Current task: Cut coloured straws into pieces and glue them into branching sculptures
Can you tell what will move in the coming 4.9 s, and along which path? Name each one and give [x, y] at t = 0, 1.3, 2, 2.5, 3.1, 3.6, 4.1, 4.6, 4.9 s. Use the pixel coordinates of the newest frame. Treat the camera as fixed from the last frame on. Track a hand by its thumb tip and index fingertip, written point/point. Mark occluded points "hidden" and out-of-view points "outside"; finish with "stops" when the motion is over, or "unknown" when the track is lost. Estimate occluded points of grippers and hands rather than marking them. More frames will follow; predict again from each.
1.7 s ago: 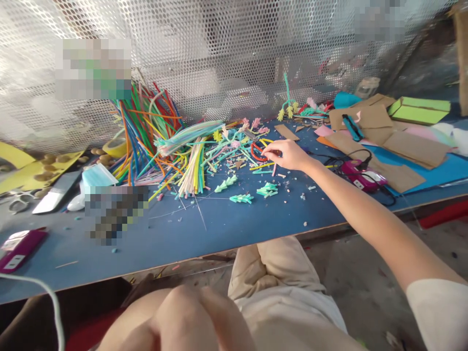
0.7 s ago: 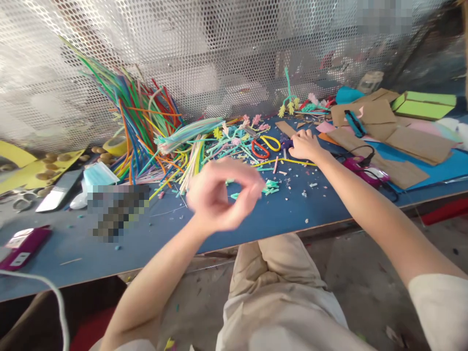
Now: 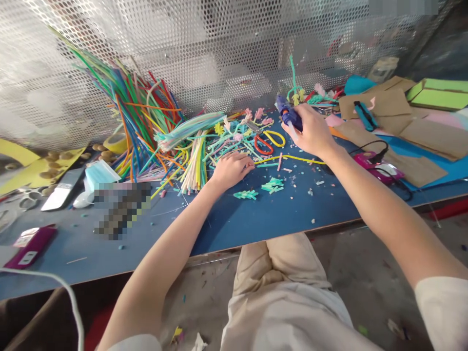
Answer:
blue hot glue gun: [290, 115] [271, 144] [271, 157] [269, 160] [277, 159] stops
left hand: [253, 166]/[252, 167] [236, 167]/[236, 167] [238, 171]/[239, 171] [238, 172]/[240, 171] [237, 170]/[239, 169] [241, 171]/[243, 171] stops
right hand: [285, 125]/[288, 113] [271, 152]/[274, 146] [270, 166]/[273, 161] [265, 170]/[272, 164] [275, 174]/[278, 164] [275, 174]/[280, 168] [276, 174]/[285, 170] [275, 174]/[289, 168] [274, 170]/[288, 167]

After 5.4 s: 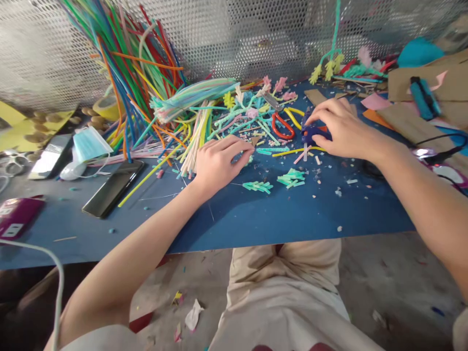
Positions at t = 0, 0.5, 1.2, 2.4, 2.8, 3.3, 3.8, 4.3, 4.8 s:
teal branching pipe-cleaner stem: [268, 151] [268, 151] [268, 151] [276, 157] [273, 157] [273, 158] [276, 162] stops
left hand: [250, 151]/[251, 152] [250, 153]/[252, 153] [259, 160]/[260, 158] [259, 158]/[261, 157] [261, 162]/[264, 153] [262, 164]/[264, 159] [260, 169]/[270, 165] [263, 167]/[268, 163] [265, 164]/[264, 161]
right hand: [310, 141]/[308, 131] [300, 159]/[297, 163] [291, 148]/[285, 142] [286, 159]/[279, 154] [284, 159]/[284, 162] [283, 161]/[280, 158] [284, 161]/[281, 164] [286, 158]/[285, 163] [287, 159]/[285, 163]

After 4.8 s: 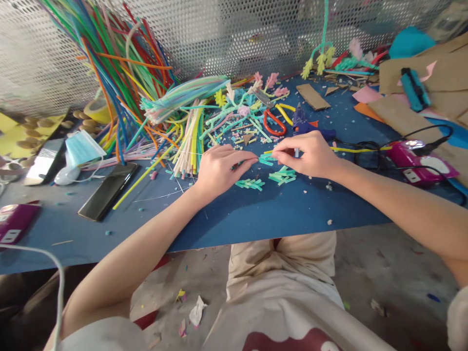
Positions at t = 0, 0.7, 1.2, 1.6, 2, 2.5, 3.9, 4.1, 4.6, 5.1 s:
teal branching pipe-cleaner stem: [266, 159] [265, 160] [265, 157] [264, 159] [265, 160] [269, 165] [264, 154] [264, 151] stops
left hand: [256, 162]/[255, 159] [254, 162]/[255, 158] [255, 164]/[256, 152] [255, 167]/[257, 157] [255, 170]/[257, 161] [256, 173]/[261, 163] [252, 164]/[256, 157] [250, 160]/[252, 152] [235, 148]/[234, 147] [238, 149]/[236, 148]

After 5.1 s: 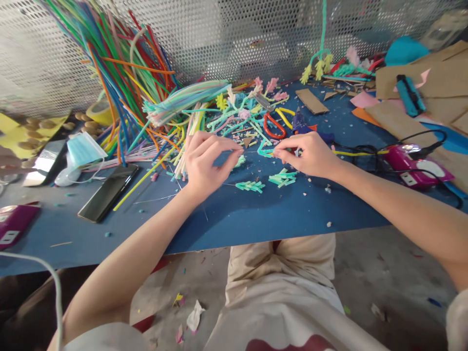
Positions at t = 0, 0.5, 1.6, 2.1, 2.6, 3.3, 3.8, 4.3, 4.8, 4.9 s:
teal branching pipe-cleaner stem: [265, 151] [266, 151] [268, 145] [267, 146] [267, 147] [267, 150] [266, 160] [265, 162] [270, 164] [270, 164]
left hand: [239, 152]/[237, 151] [242, 154]/[239, 152] [244, 152]/[244, 153] [246, 152]/[242, 153] [246, 153]/[245, 154] [242, 151]/[243, 153] [259, 160]/[257, 161] [263, 166]/[265, 166] stops
right hand: [277, 154]/[275, 159] [276, 155]/[275, 159] [279, 150]/[276, 152] [279, 150]/[275, 153] [278, 152]/[275, 154] [276, 154]/[275, 157] [274, 156]/[271, 153] [270, 161]/[269, 163] stops

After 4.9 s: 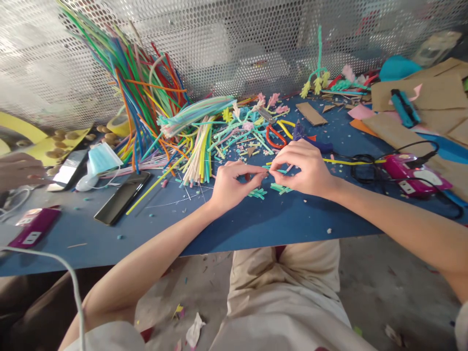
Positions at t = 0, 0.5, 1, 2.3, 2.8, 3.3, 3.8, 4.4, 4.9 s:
left hand: [266, 175]/[266, 174] [268, 175]/[269, 174] [268, 176]/[269, 175] [266, 174]/[265, 173] [268, 175]/[268, 174] [267, 174]/[267, 171] [267, 175]/[267, 173] [264, 171]/[264, 171] [254, 165]/[253, 162]
right hand: [273, 170]/[274, 173] [273, 169]/[271, 173] [275, 170]/[274, 173] [274, 168]/[274, 169] [275, 166]/[275, 170] [274, 168]/[275, 170] [271, 171]/[272, 172] [274, 164]/[275, 166] [288, 160]/[292, 164]

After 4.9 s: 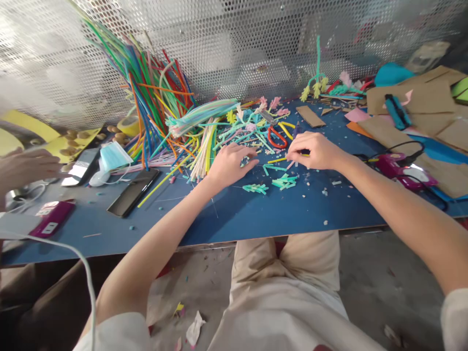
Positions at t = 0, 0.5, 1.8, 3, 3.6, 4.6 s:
teal branching pipe-cleaner stem: [274, 168] [274, 168] [275, 152] stops
left hand: [256, 163]/[256, 160] [257, 155]/[258, 157] [261, 155]/[262, 154] [254, 154]/[255, 153] [258, 156]/[256, 152] [258, 155]/[254, 144]
right hand: [288, 158]/[291, 162] [287, 173]/[291, 174] [267, 164]/[268, 162] [283, 152]/[281, 145] [284, 152]/[280, 153] [286, 151]/[283, 154]

